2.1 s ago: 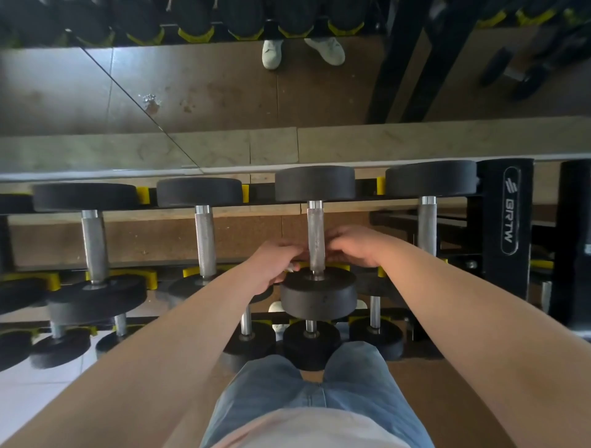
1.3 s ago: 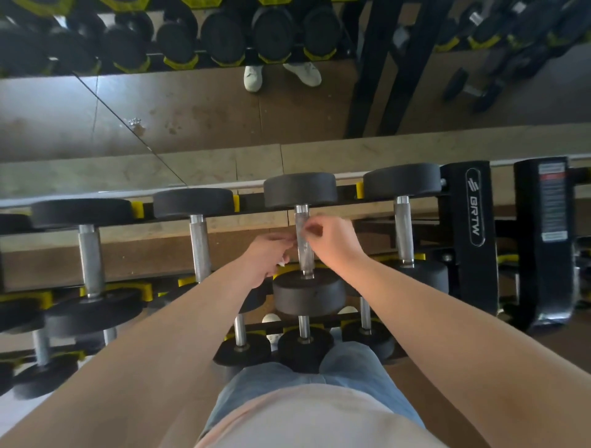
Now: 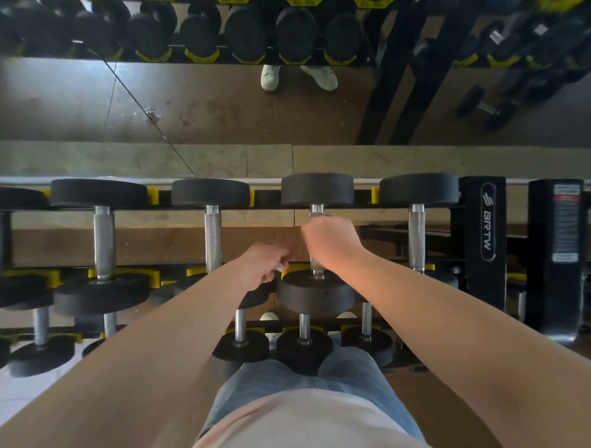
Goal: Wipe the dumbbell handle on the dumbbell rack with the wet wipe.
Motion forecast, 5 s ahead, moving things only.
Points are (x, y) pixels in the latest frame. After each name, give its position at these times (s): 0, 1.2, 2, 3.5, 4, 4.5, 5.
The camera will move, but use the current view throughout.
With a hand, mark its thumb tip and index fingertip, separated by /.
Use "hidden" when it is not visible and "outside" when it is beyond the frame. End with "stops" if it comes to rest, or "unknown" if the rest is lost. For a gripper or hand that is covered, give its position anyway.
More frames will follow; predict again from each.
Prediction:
small white wet wipe: hidden (320, 234) (413, 240) (425, 221) (424, 237) (428, 259) hidden
left hand: (289, 249)/(292, 248) (304, 245)/(306, 243) (384, 242)/(390, 239) (408, 247)/(405, 241) (410, 247)/(405, 242) (410, 252)/(414, 239) (408, 252)/(410, 240)
right hand: (312, 238)/(312, 231) (328, 226)/(323, 219) (405, 247)/(408, 233) (428, 218)/(421, 215) (426, 232)/(419, 229) (429, 258)/(429, 258) (429, 261)/(428, 262)

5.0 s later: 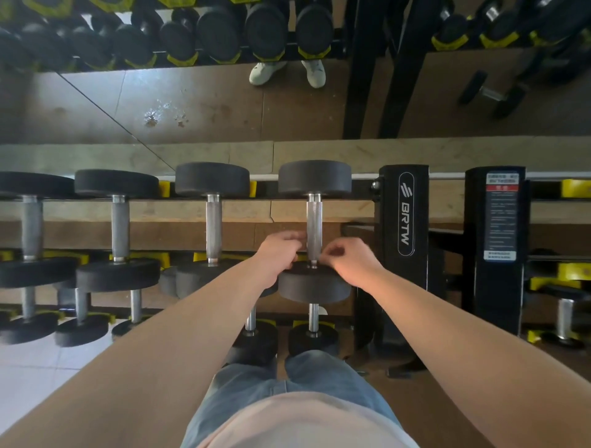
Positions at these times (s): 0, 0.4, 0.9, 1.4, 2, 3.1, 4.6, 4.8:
left hand: (298, 242)/(306, 231) (300, 244)/(306, 233) (297, 245)/(304, 232) (297, 245)/(304, 231) (296, 241)/(297, 231) (301, 207)/(307, 205) (304, 220)/(305, 220) (304, 209)/(304, 209)
right hand: (317, 252)/(318, 253) (325, 209)/(318, 206) (325, 218)/(316, 212) (319, 227)/(310, 220) (327, 255)/(318, 255) (330, 223)/(316, 200) (327, 232)/(311, 216) (325, 231)/(312, 217)

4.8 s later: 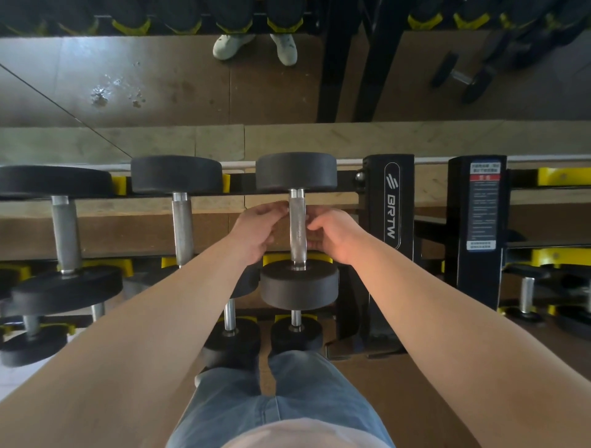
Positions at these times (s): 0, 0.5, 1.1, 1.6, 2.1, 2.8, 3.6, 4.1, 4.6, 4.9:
small white wet wipe: hidden hidden hidden hidden hidden (292, 243) (295, 205) (288, 235) (289, 230) (289, 226)
left hand: (286, 206)/(285, 205) (282, 231)/(283, 227) (282, 204)/(284, 203) (287, 213)/(290, 209) (284, 231)/(287, 226) (290, 229)/(286, 228) (289, 196)/(284, 200) (289, 232)/(285, 228) (294, 251)/(288, 251) (290, 225)/(286, 226)
right hand: (309, 229)/(295, 213) (308, 229)/(295, 216) (313, 236)/(305, 225) (309, 238)/(299, 231) (309, 238)/(300, 230) (309, 238)/(300, 232) (310, 231)/(303, 225) (308, 222)/(303, 218) (305, 224)/(298, 216) (292, 232)/(284, 222)

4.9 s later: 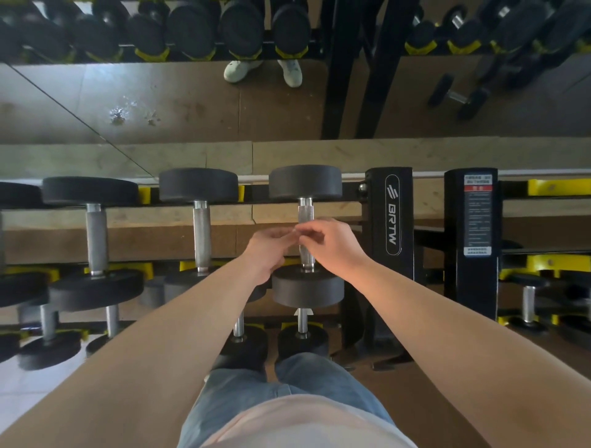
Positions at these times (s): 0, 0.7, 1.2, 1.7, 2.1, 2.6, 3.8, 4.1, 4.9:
left hand: (300, 230)/(296, 231) (287, 244)/(292, 239) (286, 242)/(291, 237) (285, 245)/(289, 238) (284, 248)/(288, 242) (283, 245)/(288, 239) (293, 230)/(299, 226) (291, 233)/(297, 229) (303, 230)/(301, 221)
right hand: (302, 236)/(295, 227) (302, 244)/(296, 242) (300, 247)/(296, 249) (296, 254)/(294, 253) (301, 257)/(299, 263) (301, 257)/(298, 265) (309, 215)/(307, 220) (310, 221)/(310, 226) (315, 233)/(307, 219)

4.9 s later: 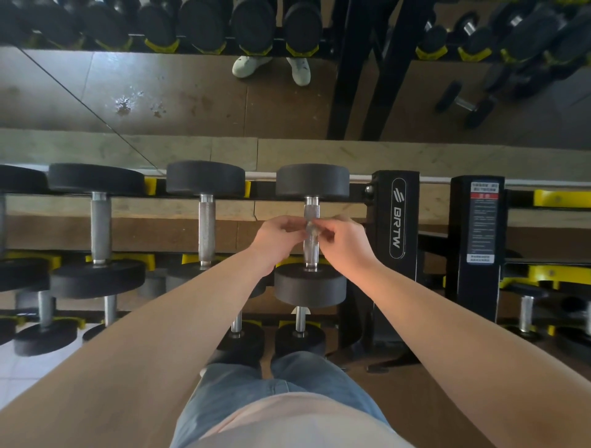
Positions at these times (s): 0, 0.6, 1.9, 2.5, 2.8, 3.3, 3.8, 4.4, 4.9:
small white wet wipe: (310, 228) (309, 219) hidden (303, 238) (303, 229) (305, 231) hidden hidden (302, 245)
left hand: (309, 229)/(306, 220) (305, 214)/(305, 213) (297, 255)/(301, 258) (308, 242)/(303, 236) (299, 234)/(299, 233) (300, 229)/(298, 228) (297, 223)/(300, 216) (301, 214)/(304, 210) (300, 247)/(301, 245)
right hand: (320, 233)/(313, 218) (312, 219)/(313, 215) (301, 252)/(303, 260) (313, 239)/(307, 235) (322, 227)/(316, 224) (322, 231)/(318, 229) (329, 241)/(322, 237) (336, 240)/(329, 235) (323, 237)/(315, 232)

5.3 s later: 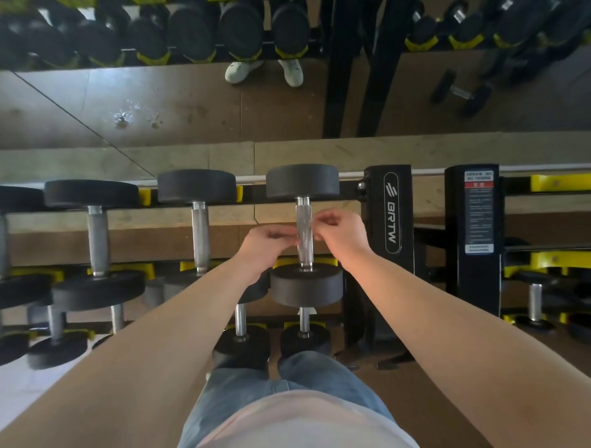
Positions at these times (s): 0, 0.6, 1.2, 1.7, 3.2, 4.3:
small white wet wipe: (306, 231) (307, 219) (276, 260) (250, 321) (308, 314) (306, 323)
left hand: (300, 237)/(300, 231) (292, 245)/(295, 238) (279, 249)/(290, 237) (248, 330)/(261, 293) (302, 318)/(302, 308) (303, 310)/(302, 302)
right hand: (313, 221)/(312, 215) (315, 213)/(311, 211) (307, 251)/(306, 249) (286, 312)/(275, 315) (307, 314)/(308, 306) (308, 327)/(305, 327)

